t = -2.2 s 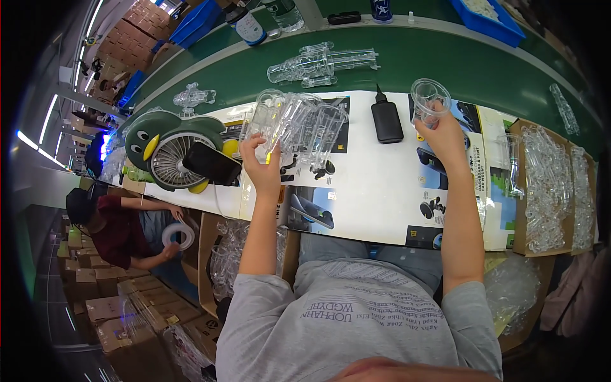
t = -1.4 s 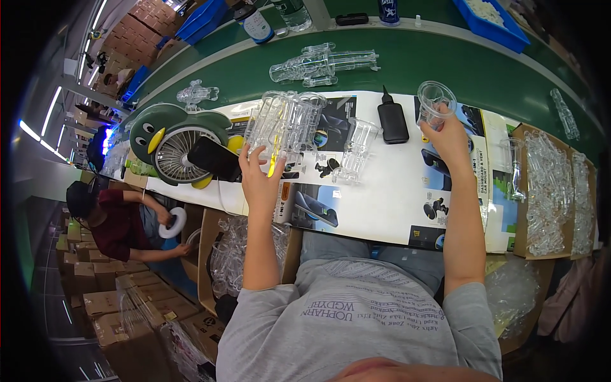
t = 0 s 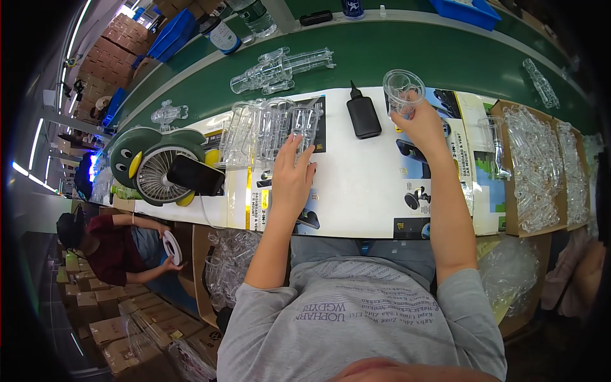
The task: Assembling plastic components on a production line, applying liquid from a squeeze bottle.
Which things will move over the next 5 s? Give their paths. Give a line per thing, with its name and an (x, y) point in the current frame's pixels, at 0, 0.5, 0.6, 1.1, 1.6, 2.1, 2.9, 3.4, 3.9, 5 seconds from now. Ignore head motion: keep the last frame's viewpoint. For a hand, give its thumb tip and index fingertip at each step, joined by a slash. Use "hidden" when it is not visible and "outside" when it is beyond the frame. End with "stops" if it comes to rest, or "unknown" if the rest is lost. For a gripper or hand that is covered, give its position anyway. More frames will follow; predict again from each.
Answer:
clear plastic part with round ring: (403, 93) (408, 92) (411, 92) (409, 90) (408, 90) (404, 91) (383, 89) (380, 87) (379, 88) (415, 90)
bunch of clear plastic housings: hidden hidden hidden hidden (241, 227) (234, 241) (448, 174) (485, 116) (460, 129) (456, 138)
left hand: (311, 165)/(311, 149) (169, 231)/(170, 226) (169, 243)/(171, 239) (261, 243)/(236, 239) (251, 231)/(241, 226) (238, 241)/(237, 239) (438, 150)/(436, 129) (473, 133)/(484, 128) (462, 185)/(468, 176) (243, 239)/(239, 237)
right hand: (395, 114)/(404, 99) (397, 113)/(407, 97) (397, 112)/(408, 98) (393, 111)/(406, 99) (392, 111)/(407, 98) (393, 114)/(403, 101) (384, 116)/(387, 103) (379, 111)/(392, 99) (379, 110)/(391, 98) (394, 103)/(402, 97)

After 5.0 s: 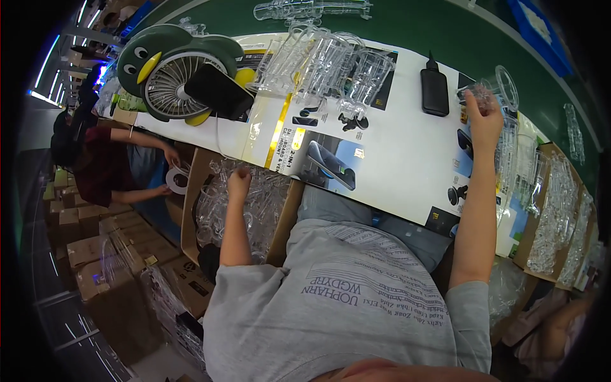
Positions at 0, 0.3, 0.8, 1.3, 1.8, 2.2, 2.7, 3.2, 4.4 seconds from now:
clear plastic part with round ring: (491, 93) (491, 92) (489, 91) (488, 89) (488, 89) (489, 90) (487, 90) (468, 74) (482, 75)
bunch of clear plastic housings: hidden hidden hidden (236, 171) (240, 171) (243, 172) (246, 172) (311, 192) (534, 184)
left hand: (250, 173)/(246, 170) (263, 176)/(251, 164) (257, 189)/(248, 180) (243, 179)/(243, 180) (243, 159)/(245, 145) (250, 167)/(251, 143) (248, 184)/(241, 172) (296, 232)/(306, 206) (529, 166)/(543, 180)
right hand: (468, 94)/(475, 91) (468, 94)/(473, 93) (467, 94)/(473, 97) (465, 94)/(471, 91) (466, 94)/(472, 96) (466, 94)/(472, 92) (460, 97)/(469, 94) (453, 93)/(465, 88) (470, 95)/(474, 88)

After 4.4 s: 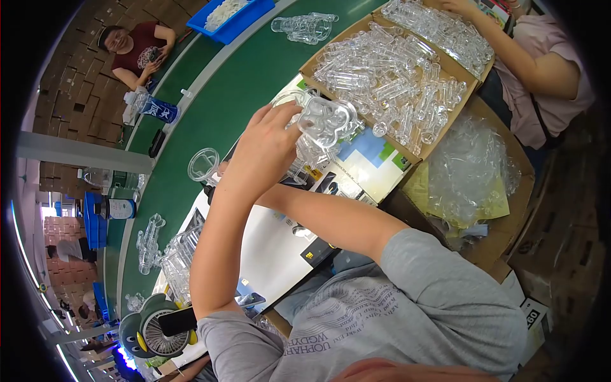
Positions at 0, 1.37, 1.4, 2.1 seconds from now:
bunch of clear plastic housings: (321, 124) (307, 119) stops
left hand: (285, 144)/(304, 124) (301, 133)/(310, 114) (297, 143)/(300, 125) (321, 181)/(314, 172)

